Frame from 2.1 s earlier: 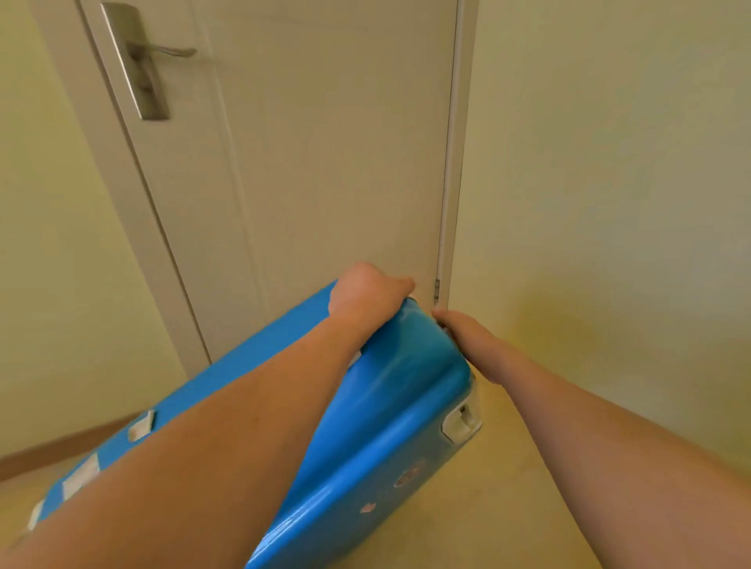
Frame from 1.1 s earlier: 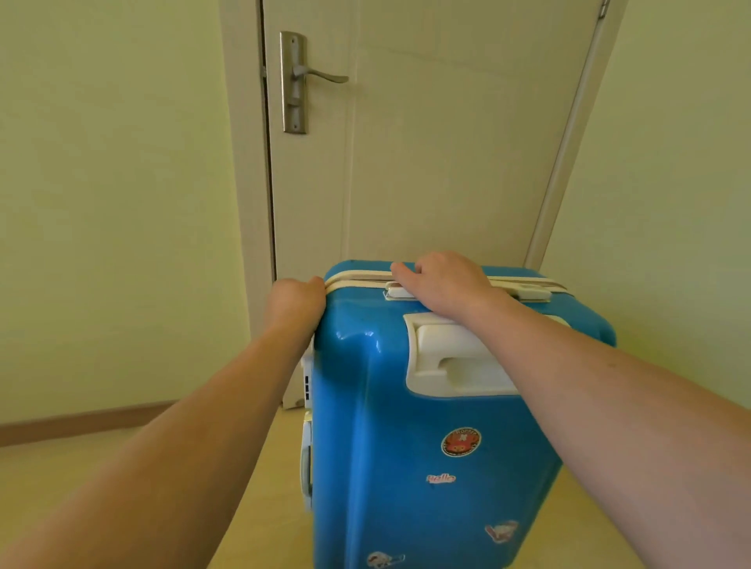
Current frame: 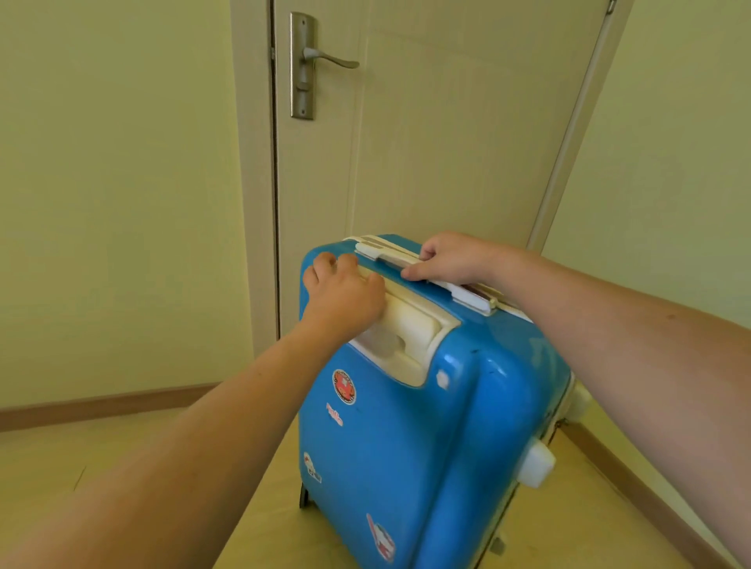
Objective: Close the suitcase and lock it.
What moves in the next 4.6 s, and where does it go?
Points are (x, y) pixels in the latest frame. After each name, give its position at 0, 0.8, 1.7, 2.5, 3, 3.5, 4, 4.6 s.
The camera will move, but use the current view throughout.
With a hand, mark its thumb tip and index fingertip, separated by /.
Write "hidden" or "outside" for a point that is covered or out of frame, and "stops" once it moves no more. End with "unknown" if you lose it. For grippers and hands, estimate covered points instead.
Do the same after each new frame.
blue hard-shell suitcase: (422, 405) (396, 412) (373, 424) (375, 430) (375, 431) (373, 423) (372, 411) (366, 398)
left hand: (367, 272)/(352, 258) (335, 266)/(336, 265) (382, 458)/(348, 424) (364, 441)/(355, 428) (363, 411)/(361, 408) (353, 359)/(355, 362) (327, 328)/(345, 330) (332, 298)/(345, 297)
right hand: (397, 274)/(420, 277) (401, 274)/(394, 263) (378, 263)/(379, 274) (378, 263)/(376, 266) (376, 264)/(375, 262) (389, 259)/(383, 255) (394, 252)/(387, 256) (393, 253)/(398, 255)

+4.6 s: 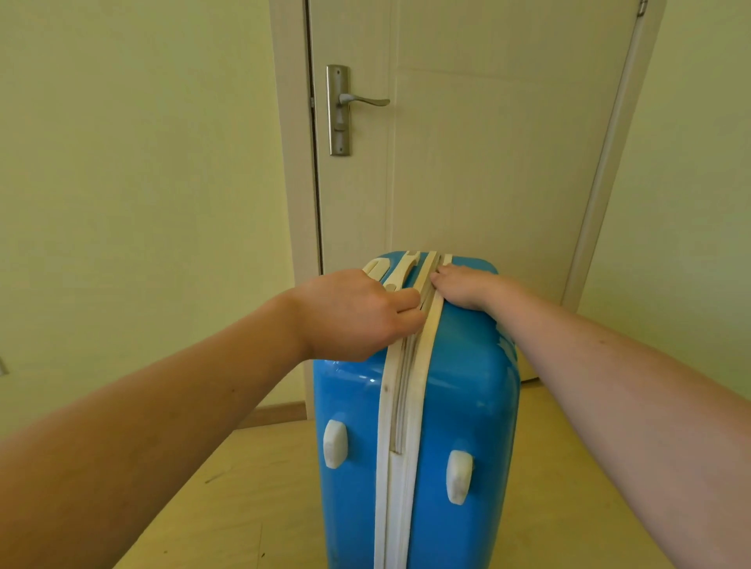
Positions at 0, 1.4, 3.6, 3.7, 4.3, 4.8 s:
blue hard-shell suitcase: (417, 417) (411, 379) (376, 388) (376, 385) (380, 384) (369, 406)
left hand: (379, 320)/(392, 319) (430, 277)/(421, 275) unknown
right hand: (435, 274)/(439, 274) (471, 269)/(467, 273) (493, 302)/(479, 301) (491, 304)/(480, 301) (485, 315)/(482, 318) (472, 337)/(471, 319)

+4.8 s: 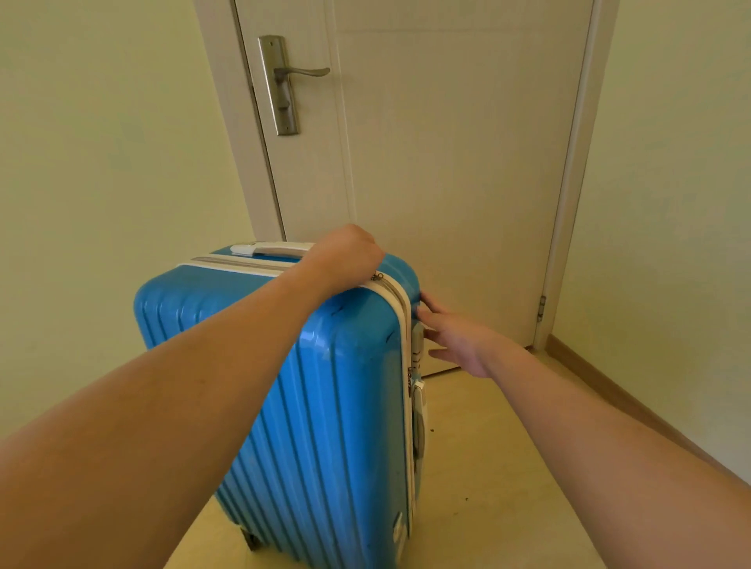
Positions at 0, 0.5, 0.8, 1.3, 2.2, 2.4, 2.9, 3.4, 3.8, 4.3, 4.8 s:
blue hard-shell suitcase: (305, 393) (297, 406) (297, 406) (301, 412) (263, 417) (259, 414) (242, 419) (233, 422) (230, 427) stops
left hand: (367, 254)/(371, 269) (402, 259)/(384, 276) (412, 275)/(390, 292) (391, 277)/(370, 301) (260, 318)/(241, 342) (253, 327)/(243, 347) (230, 334)/(221, 353) (223, 382)/(214, 393) (202, 391)/(206, 410) (225, 420)/(210, 439) (230, 444)/(213, 451)
right hand: (413, 313)/(418, 295) (413, 335)/(415, 301) (429, 339)/(417, 311) (402, 256)/(394, 247) (274, 268)/(305, 258) (270, 270)/(306, 257) (267, 276)/(275, 271) (263, 280)/(271, 268) (261, 277)/(271, 261) (264, 276)/(279, 259) (258, 277)/(280, 255)

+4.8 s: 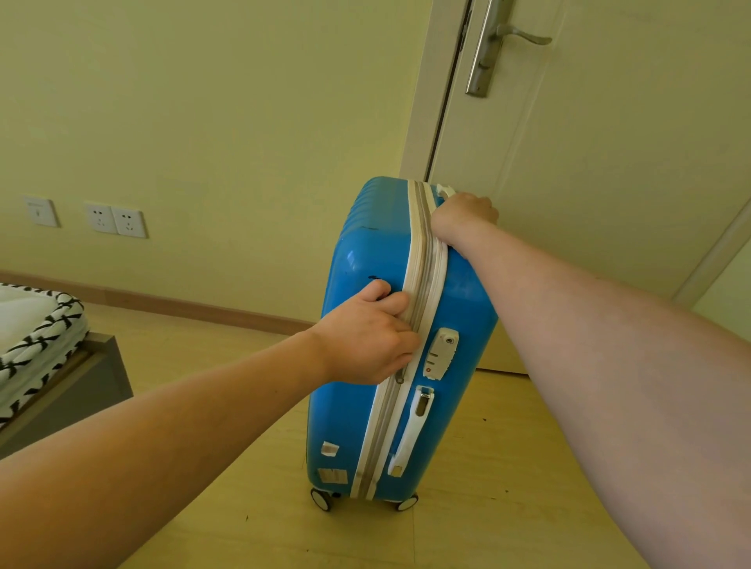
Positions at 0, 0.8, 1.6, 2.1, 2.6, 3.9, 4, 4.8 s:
blue hard-shell suitcase: (393, 340) (407, 337) (402, 336) (431, 327) (426, 336) (423, 399) (418, 393) (408, 410)
left hand: (413, 351)/(391, 352) (431, 415)/(415, 430) (411, 415)/(414, 415) (393, 357)/(402, 396) (410, 322)/(403, 350) (471, 333)/(458, 347) (472, 328)/(459, 344) (484, 431)/(468, 440)
right hand: (447, 221)/(463, 208) (417, 272)/(422, 231) (398, 317)/(362, 293) (443, 297)/(432, 264) (474, 338)/(474, 298) (462, 487)/(462, 503) (460, 478)/(455, 491) (466, 540)/(461, 500)

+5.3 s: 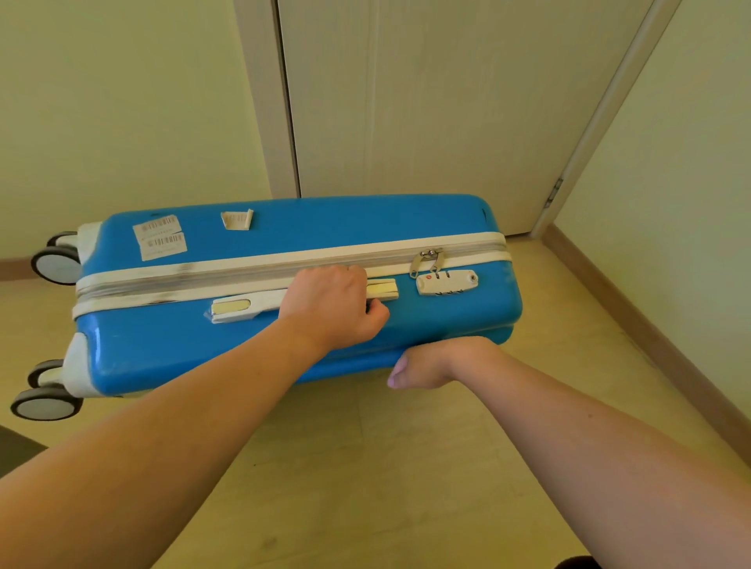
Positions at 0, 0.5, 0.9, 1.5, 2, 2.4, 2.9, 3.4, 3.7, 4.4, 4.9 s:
blue hard-shell suitcase: (293, 296) (300, 288) (301, 308) (293, 309) (304, 296) (317, 283) (322, 293) stops
left hand: (374, 292)/(348, 293) (377, 264)/(341, 279) (380, 256)/(355, 282) (366, 244)/(350, 271) (371, 218)/(363, 224) (427, 231)/(435, 232) (449, 295)/(439, 269) (447, 296)/(438, 275) (460, 292)/(437, 277) (447, 290)/(438, 273) (456, 288)/(440, 273)
right hand: (386, 379)/(390, 379) (385, 372)/(390, 374) (406, 388)/(408, 391) (432, 264)/(431, 291) (448, 260)/(437, 234) (476, 226)/(456, 225) (464, 226)/(451, 208) (474, 230)/(455, 211) stops

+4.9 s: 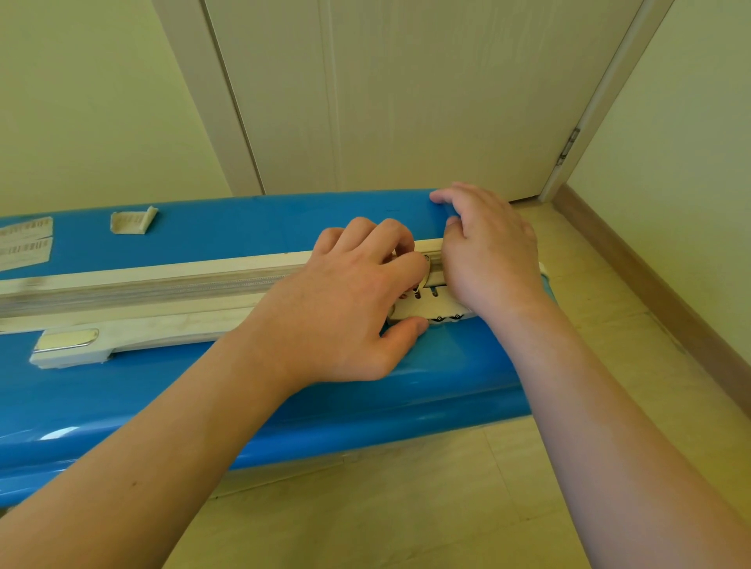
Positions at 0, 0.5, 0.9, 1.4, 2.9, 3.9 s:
blue hard-shell suitcase: (237, 336) (234, 336) (234, 334) (236, 335) (203, 353) (270, 321)
left hand: (430, 319)/(407, 292) (432, 321)/(407, 293) (416, 320)/(402, 293) (420, 319)/(404, 293) (360, 229)/(302, 195) (373, 258)/(404, 249)
right hand: (461, 215)/(434, 187) (460, 214)/(435, 188) (459, 213)/(434, 187) (459, 214)/(434, 188) (372, 258)/(446, 231) (373, 265)/(445, 254)

